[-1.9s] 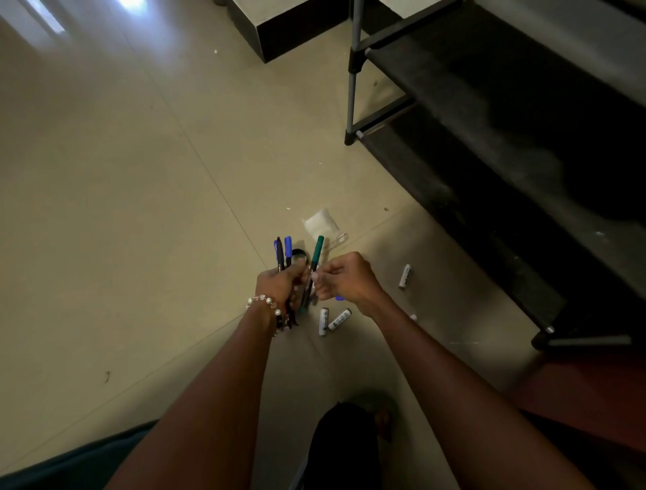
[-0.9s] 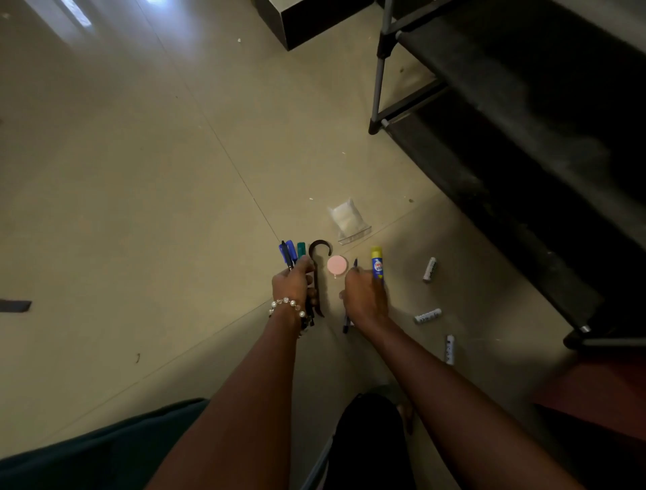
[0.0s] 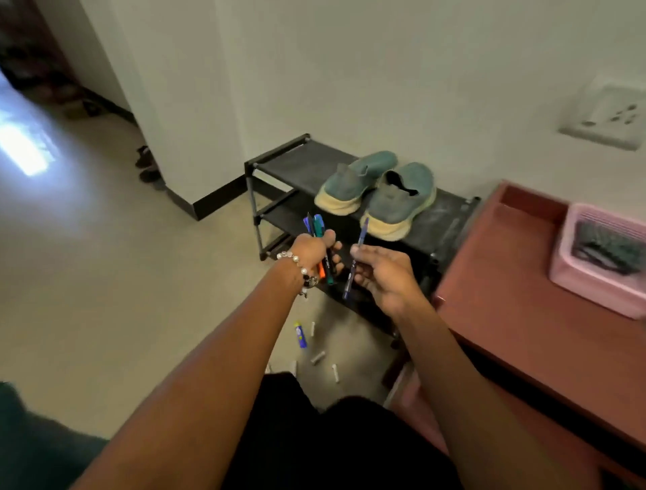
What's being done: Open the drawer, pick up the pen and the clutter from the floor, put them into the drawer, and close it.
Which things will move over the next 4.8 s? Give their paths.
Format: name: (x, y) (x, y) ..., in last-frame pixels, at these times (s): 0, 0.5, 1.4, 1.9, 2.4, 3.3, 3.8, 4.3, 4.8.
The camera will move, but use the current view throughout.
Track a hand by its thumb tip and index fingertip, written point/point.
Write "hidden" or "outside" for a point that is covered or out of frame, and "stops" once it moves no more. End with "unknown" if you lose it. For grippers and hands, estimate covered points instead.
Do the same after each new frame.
bunch of pens: (320, 250) (491, 428) (526, 445) (518, 440) (524, 443) (517, 443) (513, 440) (534, 459) outside
green-capped pen: (324, 253) (549, 481) (562, 465) (554, 458) (557, 456) (560, 467) hidden hidden hidden
slim blue pen: (355, 260) (595, 445) hidden hidden hidden hidden hidden hidden hidden
left hand: (334, 234)/(337, 245) (495, 393)/(508, 414) (554, 458)/(538, 457) (550, 443)/(531, 442) (553, 445)/(525, 435) (533, 429)/(524, 434) (528, 429)/(518, 423) (546, 447)/(530, 430) (529, 428)/(537, 435)
right hand: (350, 252)/(350, 250) (589, 445)/(581, 434) (578, 461)/(586, 476) (590, 471)/(597, 471) (572, 455)/(577, 468) (577, 465)/(583, 469) outside/(578, 488) (551, 465)/(552, 466) (558, 487)/(573, 482)

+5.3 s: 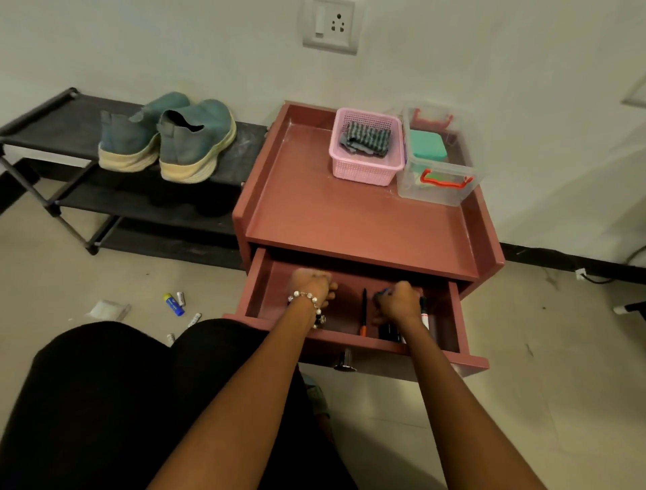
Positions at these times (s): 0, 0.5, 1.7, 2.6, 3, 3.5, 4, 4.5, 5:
white battery: hidden hidden hidden hidden hidden (135, 354) (135, 354) (145, 350) (108, 255)
white battery: (171, 338) (171, 338) (171, 338) (171, 338) (171, 338) (167, 341) (117, 354) hidden hidden
left hand: (327, 277)/(334, 277) (117, 176)/(123, 175) (157, 297)/(161, 306) (129, 314)/(135, 313) (126, 323)/(132, 321) (113, 339)/(116, 348) (113, 336)/(125, 342) (116, 344)/(112, 344) (106, 256)/(106, 257)
right hand: (373, 297)/(383, 303) (173, 225)/(182, 240) (162, 313)/(161, 311) (176, 295)/(173, 294) (174, 292)/(180, 295) (164, 340)/(170, 329) (124, 334)/(126, 331) (144, 350)/(145, 345) (108, 250)/(111, 246)

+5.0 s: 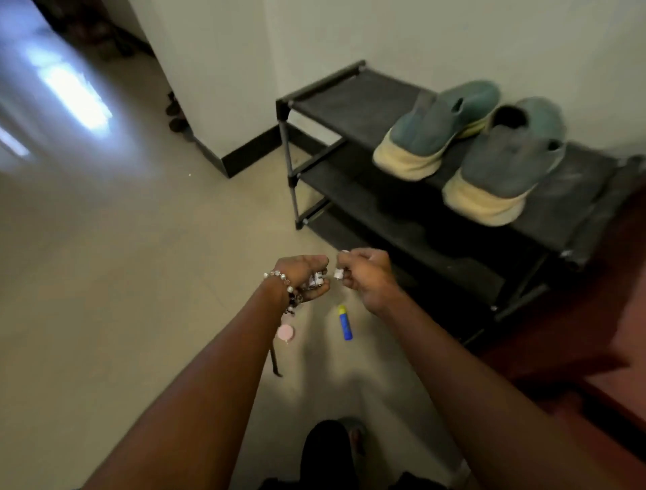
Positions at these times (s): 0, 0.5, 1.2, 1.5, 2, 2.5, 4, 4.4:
white battery: (339, 274) outside outside outside outside stops
left hand: (328, 262)/(327, 264) (599, 372)/(594, 353) outside outside outside outside outside outside
right hand: (336, 261)/(341, 259) outside outside outside outside outside outside outside

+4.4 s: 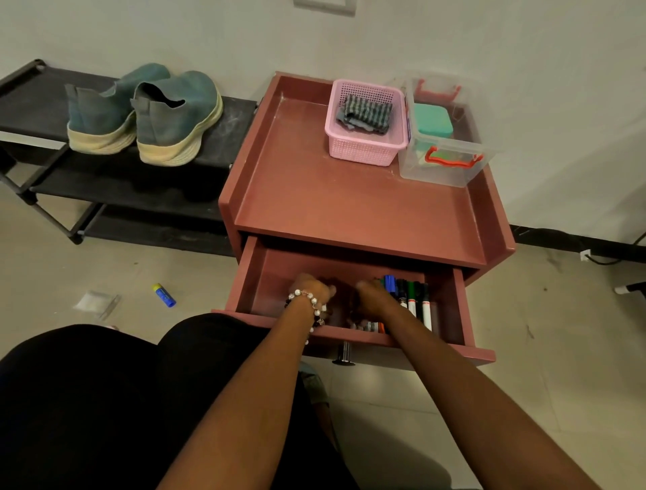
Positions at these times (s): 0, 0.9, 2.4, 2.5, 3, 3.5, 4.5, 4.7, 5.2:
blue glue stick with yellow cap: (164, 295) (164, 295) (137, 301) (97, 312) (46, 377) (42, 370) (42, 357) (49, 354) (19, 240)
black plastic hook: (83, 340) (83, 340) (83, 340) (83, 340) (94, 348) (45, 373) (53, 356) (61, 353) (45, 235)
small round pink case: hidden hidden (110, 335) (110, 335) (110, 335) (110, 335) (80, 345) (87, 342) (79, 238)
small white plastic packet: (96, 303) (96, 303) (96, 303) (96, 303) (96, 303) (96, 303) (96, 303) (102, 307) (107, 231)
left hand: (334, 291)/(320, 292) (311, 280)/(316, 284) (83, 321)/(93, 327) (82, 313)/(97, 325) (57, 362)/(53, 367) (62, 360)/(61, 357) (59, 337)/(70, 346) (67, 335)/(76, 344) (61, 226)/(69, 241)
right hand: (352, 313)/(350, 301) (346, 314)/(342, 300) (142, 311)/(141, 287) (101, 327)/(104, 307) (104, 367)/(106, 364) (112, 337)/(92, 333) (101, 323)/(68, 307) (111, 314)/(108, 310) (107, 230)/(99, 224)

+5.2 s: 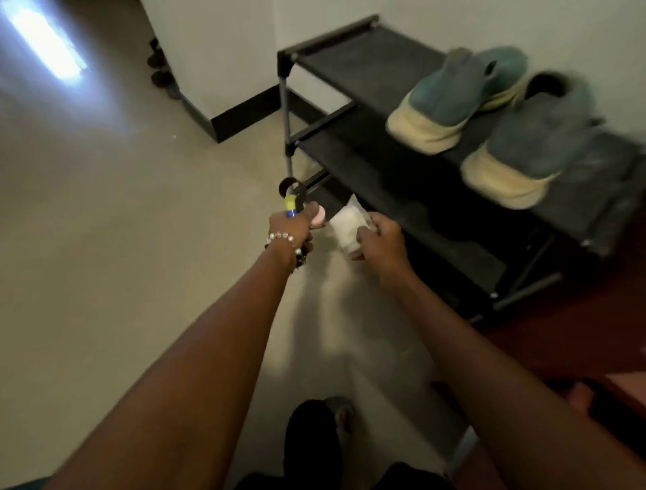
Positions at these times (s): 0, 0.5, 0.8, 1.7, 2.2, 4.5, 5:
blue glue stick with yellow cap: (291, 210) hidden outside outside outside outside outside
black plastic hook: (297, 202) (563, 279) outside outside (641, 481) outside hidden
small round pink case: (316, 215) (576, 295) outside outside outside hidden outside
small white plastic packet: (350, 226) outside hidden hidden hidden hidden hidden
left hand: (320, 204)/(316, 223) (635, 298)/(636, 338) outside outside outside (613, 474)/(578, 443) outside
right hand: (358, 232)/(352, 219) outside outside outside outside outside outside

